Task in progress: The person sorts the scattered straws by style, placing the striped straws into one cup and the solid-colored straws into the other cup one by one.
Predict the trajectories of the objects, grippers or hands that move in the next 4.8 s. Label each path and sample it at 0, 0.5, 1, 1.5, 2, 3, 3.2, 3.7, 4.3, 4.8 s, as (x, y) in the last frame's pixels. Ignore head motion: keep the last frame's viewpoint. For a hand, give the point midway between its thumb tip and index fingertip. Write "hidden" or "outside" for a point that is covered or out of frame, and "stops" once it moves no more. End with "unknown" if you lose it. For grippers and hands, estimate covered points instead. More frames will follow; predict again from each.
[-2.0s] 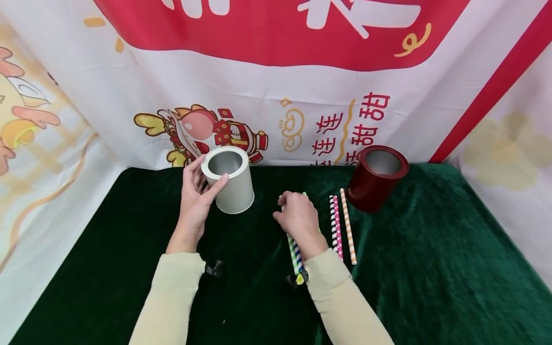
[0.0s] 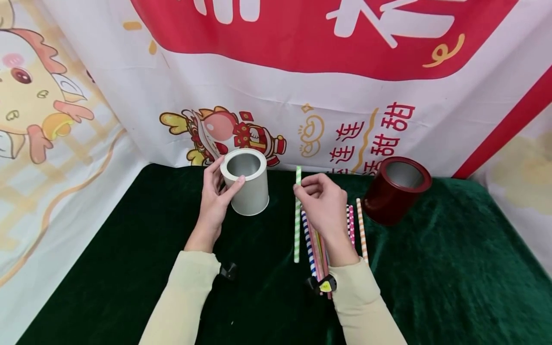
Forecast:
green and white striped straw: (298, 215) (300, 183) (312, 164) (292, 161) (268, 163) (254, 169) (254, 169) (260, 159) (258, 165) (258, 165)
right hand: (294, 185) (311, 164) (334, 157) (313, 155) (284, 150) (261, 155) (258, 156) (255, 158) (270, 160) (295, 170)

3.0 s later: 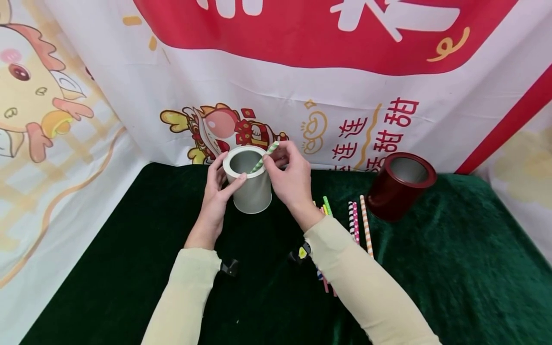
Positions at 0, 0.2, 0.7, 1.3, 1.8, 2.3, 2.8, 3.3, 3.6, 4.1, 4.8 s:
green and white striped straw: (257, 167) (257, 167) (262, 157) (260, 163) stops
blue and white striped straw: (319, 275) (319, 275) (319, 275) (319, 275) (319, 275) (319, 275) (319, 275) (314, 238) (314, 238) (312, 239) (312, 232)
right hand: (264, 152) (261, 153) (258, 155) (274, 157) (300, 166) (307, 183) (305, 205) (303, 212) (303, 212) (301, 215) (300, 207)

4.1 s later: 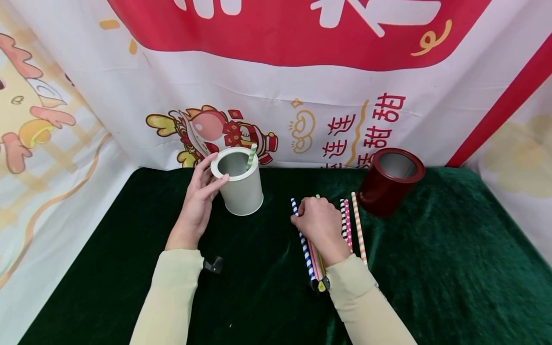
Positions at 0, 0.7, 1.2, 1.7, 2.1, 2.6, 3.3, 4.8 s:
blue and white striped straw: (303, 240) (301, 233) (299, 222) (297, 201) (300, 188) (303, 183) (302, 183) (278, 141)
right hand: (292, 215) (291, 207) (288, 195) (295, 178) (306, 169) (313, 169) (313, 170) (291, 128)

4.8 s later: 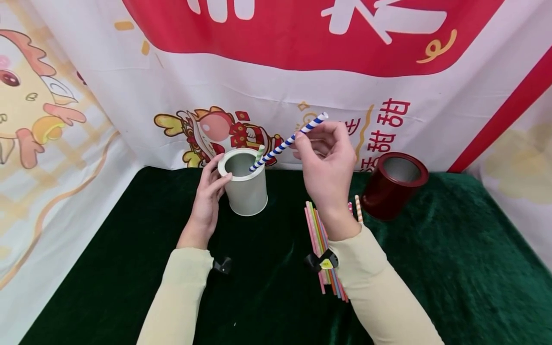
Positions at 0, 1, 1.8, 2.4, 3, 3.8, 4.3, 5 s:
blue and white striped straw: (288, 143) (259, 162) (256, 164) stops
right hand: (300, 131) (266, 150) (255, 162) (253, 163) (257, 164) (286, 192) (301, 202) (303, 208)

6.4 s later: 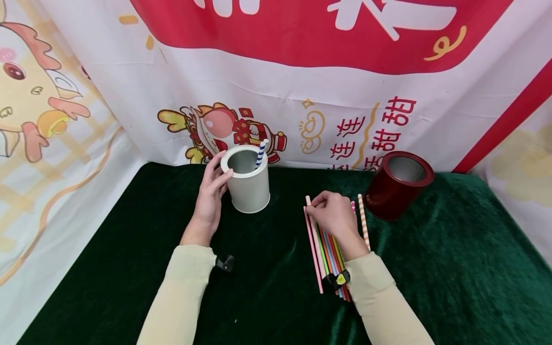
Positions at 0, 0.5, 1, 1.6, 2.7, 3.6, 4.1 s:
pale pink patterned straw: (316, 238) (319, 227) (321, 217) (317, 201) (311, 194) (311, 184) (315, 164)
right hand: (306, 206) (312, 193) (318, 181) (322, 169) (326, 164) (331, 161) (345, 149)

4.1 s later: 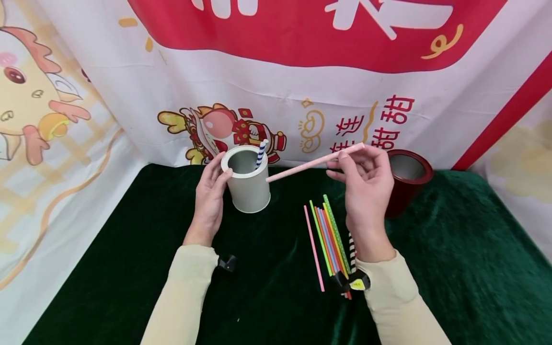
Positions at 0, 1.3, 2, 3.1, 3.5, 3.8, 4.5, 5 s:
pale pink patterned straw: (315, 163) (274, 154) (261, 160) (253, 167) stops
right hand: (344, 148) (293, 142) (274, 145) (260, 154) (258, 156) (258, 157) (266, 158) (287, 190)

